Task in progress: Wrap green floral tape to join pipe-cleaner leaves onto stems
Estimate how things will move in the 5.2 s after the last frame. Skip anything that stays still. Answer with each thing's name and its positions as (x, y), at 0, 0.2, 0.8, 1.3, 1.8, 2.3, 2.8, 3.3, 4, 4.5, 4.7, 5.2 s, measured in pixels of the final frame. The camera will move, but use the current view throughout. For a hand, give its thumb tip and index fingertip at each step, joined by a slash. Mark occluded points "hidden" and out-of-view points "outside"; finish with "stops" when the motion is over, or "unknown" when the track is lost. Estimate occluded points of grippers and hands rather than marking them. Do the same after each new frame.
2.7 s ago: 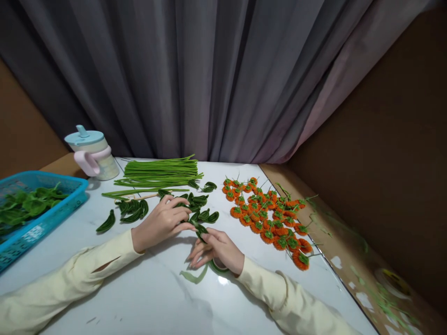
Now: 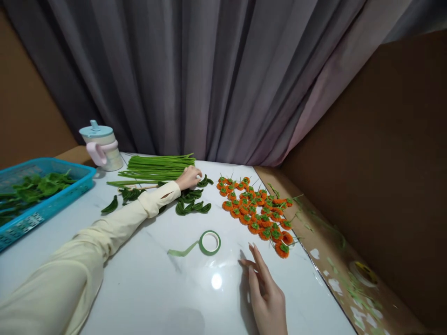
green floral tape roll: (210, 242) (210, 242) (210, 242) (208, 247) (207, 253) (206, 259) (214, 266) (217, 269) (214, 258) (209, 255) stops
green pipe-cleaner leaf: hidden hidden hidden hidden hidden hidden hidden (187, 202) (171, 212) (172, 223) (175, 222) (178, 228)
left hand: (204, 178)/(202, 177) (202, 178)/(195, 184) (173, 245)/(169, 249) (168, 240)/(169, 236) (167, 240)/(173, 233) (162, 238)/(170, 231) (165, 203)/(165, 202) (192, 209)/(194, 203) (169, 215)/(169, 212) (170, 230)/(179, 224) (175, 223)/(173, 232) (174, 232)/(182, 230)
right hand: (250, 268)/(253, 246) (250, 271)/(251, 250) (170, 269)/(171, 247) (171, 245)/(173, 238) (168, 243)/(173, 250) (169, 244)/(177, 247) (180, 243)/(185, 245) (178, 249)/(180, 249) (185, 235)/(188, 233) stops

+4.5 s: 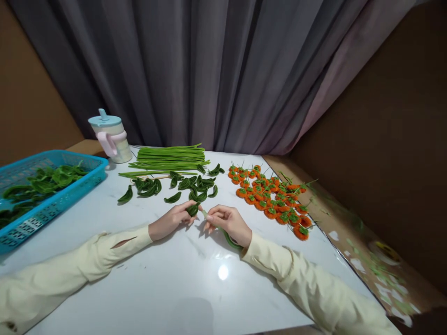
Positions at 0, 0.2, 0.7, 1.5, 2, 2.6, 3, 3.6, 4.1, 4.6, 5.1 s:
green floral tape roll: (233, 239) (234, 237) (233, 238) (233, 238) (233, 237) (233, 238) (233, 238) (234, 238) (224, 225) stops
green pipe-cleaner leaf: (193, 209) (196, 209) (199, 214) (202, 214) (202, 219) (199, 217) (200, 219) (199, 218) (195, 199) (192, 200) (191, 199)
left hand: (192, 216)/(200, 211) (197, 209)/(195, 218) (197, 218)/(203, 216) (193, 219)/(206, 215) (197, 221)/(206, 215) (196, 219)/(204, 214) (196, 220)/(205, 217) (198, 218)/(203, 217) (196, 200)/(201, 199) stops
right hand: (208, 217)/(208, 218) (208, 217)/(208, 219) (209, 216)/(209, 217) (208, 217)/(206, 218) (207, 218)/(207, 219) (208, 219)/(208, 214) (207, 219)/(208, 215) (208, 215)/(209, 216) (204, 198)/(206, 199) (202, 203)/(205, 201) (204, 199)/(205, 201)

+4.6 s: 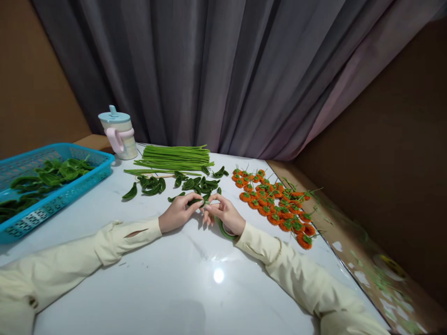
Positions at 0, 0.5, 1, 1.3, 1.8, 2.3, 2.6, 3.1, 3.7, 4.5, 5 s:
green pipe-cleaner leaf: (196, 202) (195, 201) (195, 203) (197, 203) (195, 204) (198, 203) (197, 203) (199, 207) (197, 211) (193, 212) (197, 210)
left hand: (203, 202)/(204, 202) (202, 201)/(204, 201) (202, 203)/(203, 202) (200, 205)/(203, 204) (202, 204)/(204, 202) (206, 204)/(206, 207) (207, 204)/(207, 206) (206, 206)/(207, 207) (205, 210)/(204, 213) (206, 210)/(202, 215) (202, 213)/(204, 213)
right hand: (206, 205)/(210, 203) (209, 201)/(210, 203) (207, 205)/(209, 205) (209, 202)/(209, 203) (207, 207)/(209, 203) (207, 210)/(209, 206) (206, 209)/(211, 208) (205, 211)/(211, 213) (211, 216)/(204, 218) (209, 217)/(203, 216) (208, 214)/(206, 217)

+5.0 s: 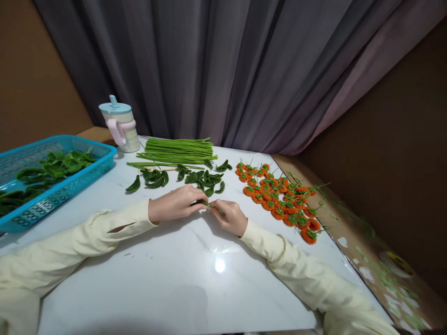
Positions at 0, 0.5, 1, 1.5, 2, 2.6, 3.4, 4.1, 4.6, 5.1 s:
green pipe-cleaner leaf: (200, 203) (198, 203) (197, 205) (191, 213) (193, 211) (196, 209) (199, 206) (196, 212) (197, 207) (193, 212)
left hand: (206, 206)/(207, 206) (207, 201)/(208, 205) (208, 202)/(207, 206) (203, 214)/(202, 218) (203, 210)/(203, 209) (204, 202)/(205, 208) (203, 203)/(204, 209) (203, 208)/(202, 211) (207, 202)/(204, 206) (204, 207)/(201, 213)
right hand: (211, 207)/(210, 211) (207, 207)/(210, 207) (210, 208)/(211, 208) (209, 215)/(203, 220) (207, 217)/(202, 219) (207, 210)/(207, 211) (208, 212)/(205, 212) (209, 211)/(208, 216) (207, 208)/(205, 208) (207, 211)/(204, 213)

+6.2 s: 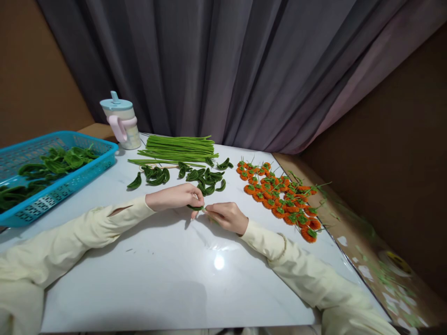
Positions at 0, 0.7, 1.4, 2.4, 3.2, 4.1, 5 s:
left hand: (205, 204)/(203, 210) (207, 212)/(204, 207) (195, 203)/(201, 212) (214, 197)/(207, 205) (212, 197)/(207, 207) (211, 198)/(204, 210) (209, 206)/(203, 214)
right hand: (207, 213)/(204, 214) (207, 211)/(205, 213) (206, 212)/(203, 213) (209, 204)/(209, 205) (211, 206)/(211, 206) (211, 207)/(210, 208) (209, 211)/(211, 216)

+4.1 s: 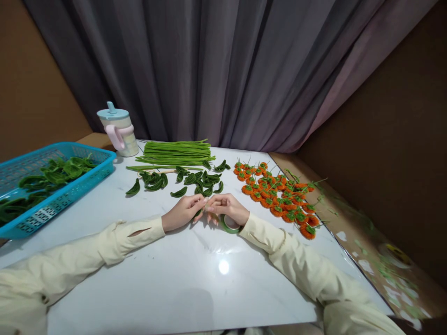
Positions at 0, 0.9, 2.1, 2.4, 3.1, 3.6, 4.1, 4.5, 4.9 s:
left hand: (208, 200)/(202, 212) (207, 208)/(202, 217) (209, 204)/(202, 218) (209, 204)/(202, 218) (211, 205)/(203, 217) (206, 212)/(204, 219) (208, 209)/(202, 220) (209, 207)/(199, 218) (207, 209)/(201, 218)
right hand: (208, 209)/(207, 210) (207, 213)/(209, 217) (209, 211)/(207, 216) (209, 211)/(207, 216) (209, 212)/(208, 217) (208, 216)/(207, 221) (208, 216)/(206, 221) (207, 212)/(204, 215) (208, 212)/(209, 220)

